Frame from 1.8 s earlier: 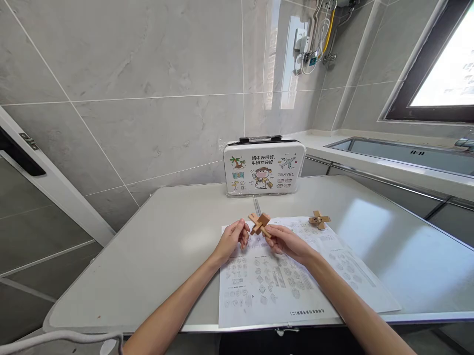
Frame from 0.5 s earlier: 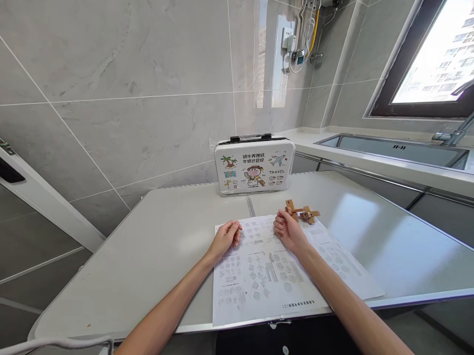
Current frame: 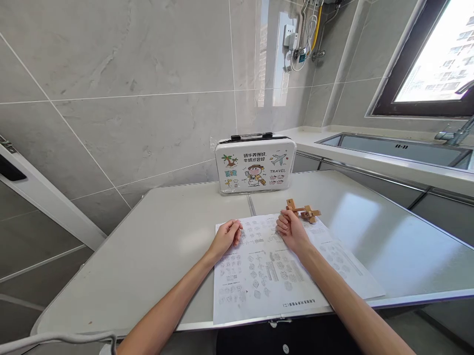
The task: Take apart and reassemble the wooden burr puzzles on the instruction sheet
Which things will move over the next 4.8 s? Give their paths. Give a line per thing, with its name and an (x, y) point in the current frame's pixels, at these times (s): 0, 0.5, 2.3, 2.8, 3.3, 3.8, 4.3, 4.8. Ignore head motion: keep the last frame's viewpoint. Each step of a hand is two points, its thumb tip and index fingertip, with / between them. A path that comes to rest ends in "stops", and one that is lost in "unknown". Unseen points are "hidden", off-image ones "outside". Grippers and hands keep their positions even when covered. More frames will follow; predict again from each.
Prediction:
light wooden burr puzzle: (310, 214) (310, 214) (310, 214) (310, 214) (310, 214) (310, 212) (311, 201) (250, 227)
left hand: (241, 221)/(241, 231) (240, 222)/(241, 231) (242, 223)/(242, 233) (244, 229)/(234, 238) (243, 235)/(231, 237) (245, 234)/(231, 238) (247, 231)/(233, 239) (248, 230)/(254, 222)
right hand: (280, 210)/(290, 218) (300, 209)/(306, 220) (294, 210)/(301, 218) (269, 227)/(279, 228) (287, 208)/(296, 221) (308, 210)/(307, 215) (305, 201)/(300, 212) (251, 235)/(258, 247)

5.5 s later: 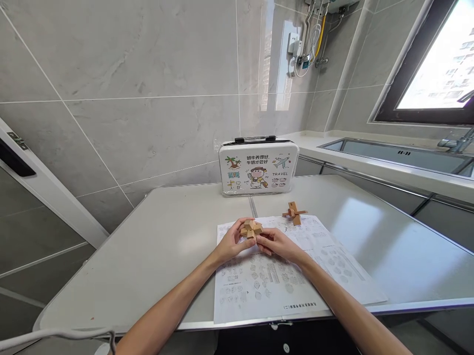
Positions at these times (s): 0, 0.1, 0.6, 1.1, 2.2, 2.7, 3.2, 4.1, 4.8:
light wooden burr puzzle: (251, 230) (251, 229) (249, 227) (247, 230) (248, 221) (248, 222) (241, 228) (244, 230) (242, 233)
left hand: (256, 241)/(256, 221) (257, 241)/(256, 221) (259, 239)/(251, 219) (259, 241)/(254, 230) (250, 229)/(248, 224) (248, 229)/(248, 229) (231, 223)/(228, 229) (241, 237)/(239, 225) (247, 236)/(251, 228)
right hand: (256, 237)/(260, 247) (256, 236)/(259, 246) (256, 233)/(253, 231) (257, 230)/(255, 227) (263, 221)/(262, 220) (259, 226)/(257, 226) (261, 224)/(263, 225) (257, 232)/(261, 232) (257, 236)/(254, 238)

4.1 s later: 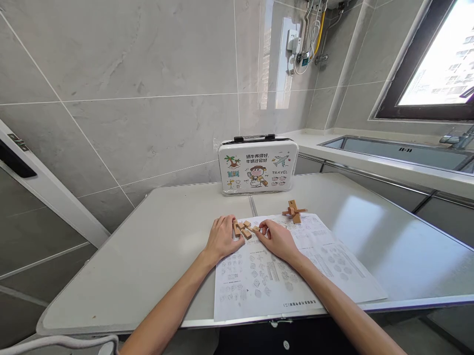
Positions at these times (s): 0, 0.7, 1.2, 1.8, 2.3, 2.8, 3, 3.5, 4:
light wooden burr puzzle: (244, 229) (241, 232) (226, 224) (221, 223) stops
left hand: (241, 236)/(239, 223) (246, 235)/(251, 226) (231, 223)/(229, 218) (255, 247)/(261, 228) (255, 248)/(262, 233) (255, 247)/(261, 241) stops
right hand: (256, 231)/(260, 231) (257, 234)/(254, 237) (259, 233)/(256, 238) (259, 233)/(258, 239) (262, 227)/(261, 231) (273, 220)/(277, 209) (276, 221)/(281, 208) (278, 220)/(281, 210) (280, 218)/(288, 206)

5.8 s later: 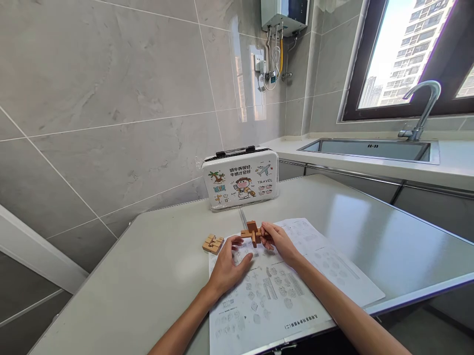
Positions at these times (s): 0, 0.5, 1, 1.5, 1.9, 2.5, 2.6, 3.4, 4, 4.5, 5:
reddish-brown wooden cross puzzle: (253, 234) (242, 249) (242, 248) (243, 249) (245, 251) (244, 242) (244, 242) (247, 233) (253, 226) stops
left hand: (250, 255)/(243, 239) (256, 263)/(242, 233) (257, 263)/(242, 234) (260, 271)/(244, 235) (260, 271)/(252, 239) (251, 253)/(247, 234) (251, 253)/(248, 233) (247, 248)/(248, 239) (240, 249)/(239, 241) (240, 252)/(239, 246) (242, 253)/(240, 246)
right hand: (262, 222)/(264, 236) (250, 239)/(252, 248) (250, 239)/(250, 242) (251, 239)/(253, 246) (251, 239)/(249, 243) (253, 236)/(249, 236) (253, 237)/(249, 236) (259, 226)/(257, 225) stops

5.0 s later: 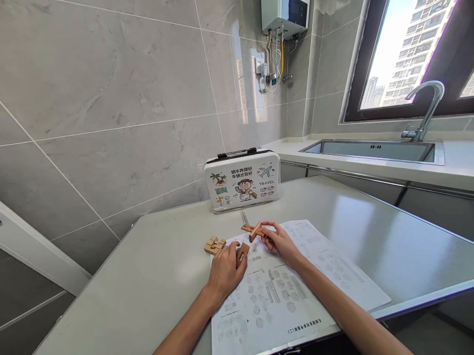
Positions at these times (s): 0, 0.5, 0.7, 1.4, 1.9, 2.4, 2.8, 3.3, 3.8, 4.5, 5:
reddish-brown wooden cross puzzle: (253, 231) (253, 232) (254, 232) (254, 233) (254, 234) (252, 242) (250, 250) stops
left hand: (244, 255)/(242, 248) (245, 256)/(242, 250) (244, 255)/(242, 250) (247, 255)/(243, 249) (247, 255)/(243, 249) (246, 253)/(241, 243) (247, 257)/(245, 243) (248, 258)/(248, 246) (248, 258)/(248, 247) (248, 258)/(248, 248) (245, 257)/(251, 252)
right hand: (263, 226)/(261, 226) (263, 227)/(260, 226) (263, 226)/(260, 226) (262, 227)/(260, 226) (262, 227)/(260, 227) (257, 234)/(256, 232) (254, 241)/(251, 239) stops

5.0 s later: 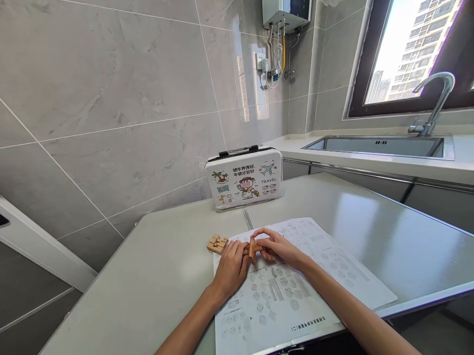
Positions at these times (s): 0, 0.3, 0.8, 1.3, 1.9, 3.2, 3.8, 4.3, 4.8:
reddish-brown wooden cross puzzle: (252, 248) (251, 247) (252, 247) (255, 247) (259, 245) (260, 244) (261, 244) (262, 238) (263, 234)
left hand: (248, 254)/(253, 250) (246, 252)/(251, 251) (248, 254)/(253, 251) (248, 254)/(254, 252) (249, 255)/(254, 254) (248, 254)/(253, 253) (246, 254)/(252, 254) (248, 255)/(246, 252) (245, 251)/(240, 255)
right hand: (256, 239)/(253, 239) (256, 237)/(249, 236) (259, 245)/(249, 236) (259, 245)/(250, 236) (259, 243)/(254, 235) (259, 241)/(256, 238) (261, 238)/(254, 236) (261, 229)/(258, 231) (263, 227)/(265, 230)

